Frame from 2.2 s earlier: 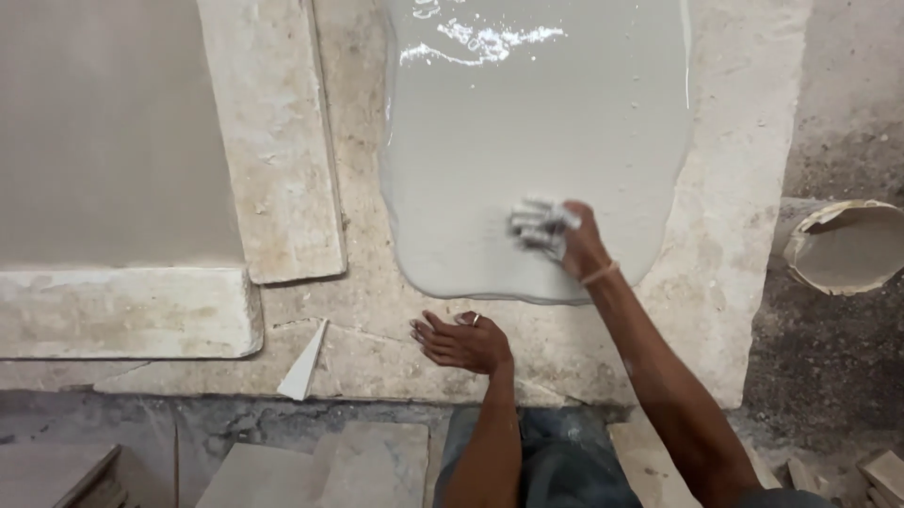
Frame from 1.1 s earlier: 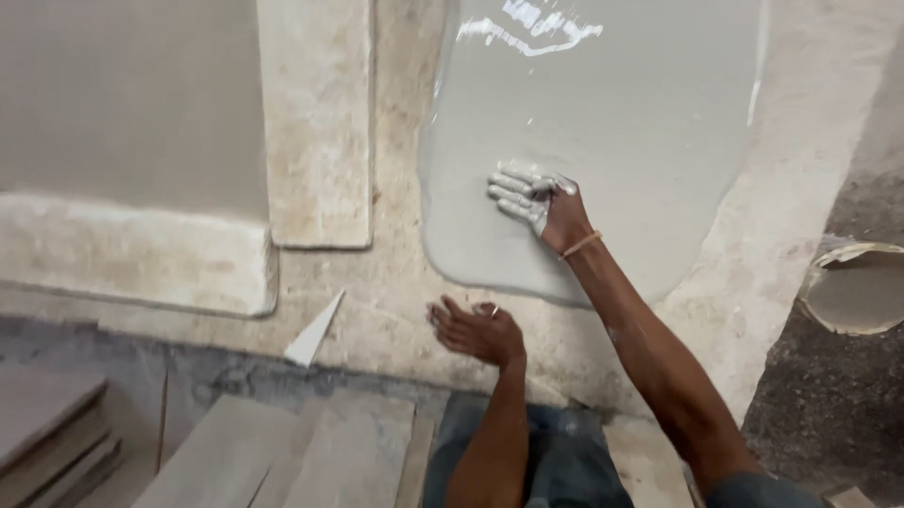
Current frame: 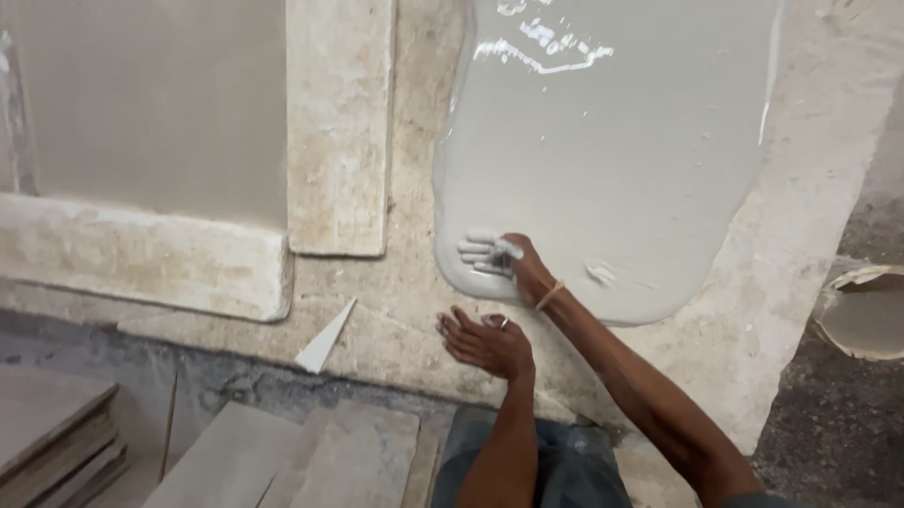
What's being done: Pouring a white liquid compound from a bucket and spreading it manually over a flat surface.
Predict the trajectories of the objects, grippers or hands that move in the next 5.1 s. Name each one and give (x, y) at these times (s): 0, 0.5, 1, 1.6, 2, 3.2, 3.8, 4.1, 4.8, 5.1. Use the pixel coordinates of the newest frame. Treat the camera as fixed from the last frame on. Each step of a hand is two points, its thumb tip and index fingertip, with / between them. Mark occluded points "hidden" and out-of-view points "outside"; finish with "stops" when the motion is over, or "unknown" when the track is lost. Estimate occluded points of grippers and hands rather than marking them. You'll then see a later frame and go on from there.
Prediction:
right hand: (497, 238)/(481, 240) (519, 194)/(520, 179) (517, 145)/(486, 131) (520, 62)/(492, 51) (529, 11)/(525, 27) outside outside outside outside (761, 21)/outside

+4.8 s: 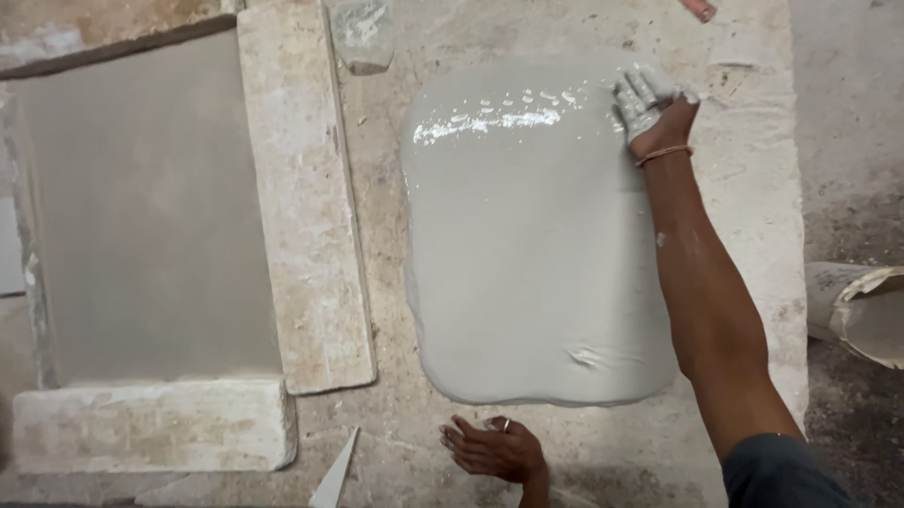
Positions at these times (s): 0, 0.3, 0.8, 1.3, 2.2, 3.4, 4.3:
right hand: (675, 85)/(641, 72) (657, 110)/(624, 95) (598, 163)/(571, 160) (562, 203)/(536, 192) (657, 181)/(634, 155) (602, 312)/(606, 314) (632, 348)/(617, 331)

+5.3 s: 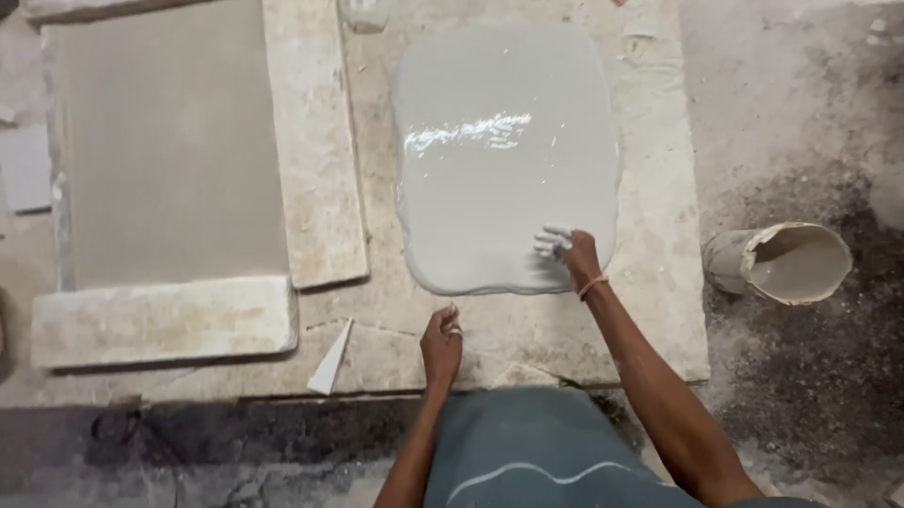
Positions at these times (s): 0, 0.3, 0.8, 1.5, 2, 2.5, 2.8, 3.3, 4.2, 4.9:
left hand: (453, 327)/(451, 313) (441, 333)/(438, 322) (451, 343)/(450, 327) (451, 347)/(454, 347) (451, 343)/(447, 328) (452, 338)/(450, 320) (459, 336)/(459, 322) (460, 360)/(458, 346) (450, 342)/(447, 326) (451, 353)/(452, 338)
right hand: (553, 247)/(549, 235) (538, 249)/(532, 229) (537, 236)/(535, 231) (542, 247)/(541, 251) (535, 238)/(532, 233) (537, 239)/(534, 232) (536, 238)/(531, 232) (540, 263)/(537, 257) (535, 226)/(531, 220) (525, 239)/(523, 232)

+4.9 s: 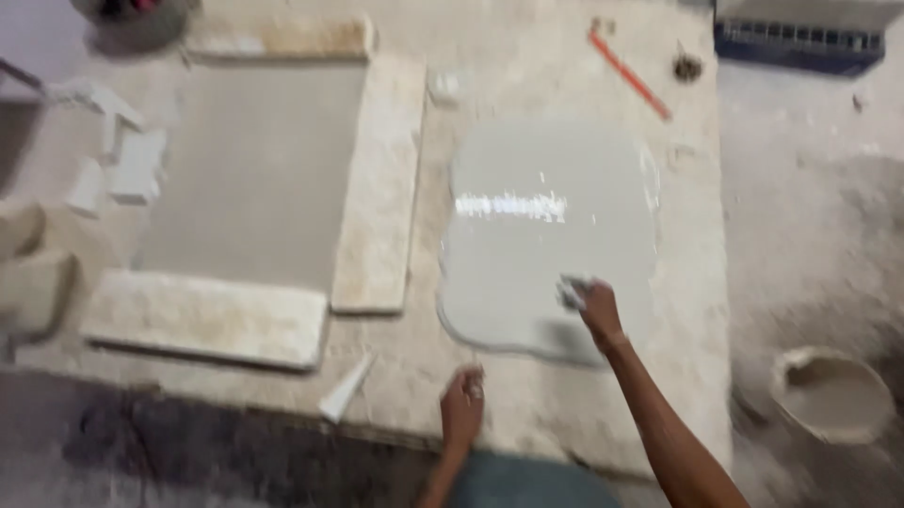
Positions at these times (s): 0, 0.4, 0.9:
left hand: (469, 386)/(473, 372) (479, 365)/(482, 350) (472, 386)/(476, 373)

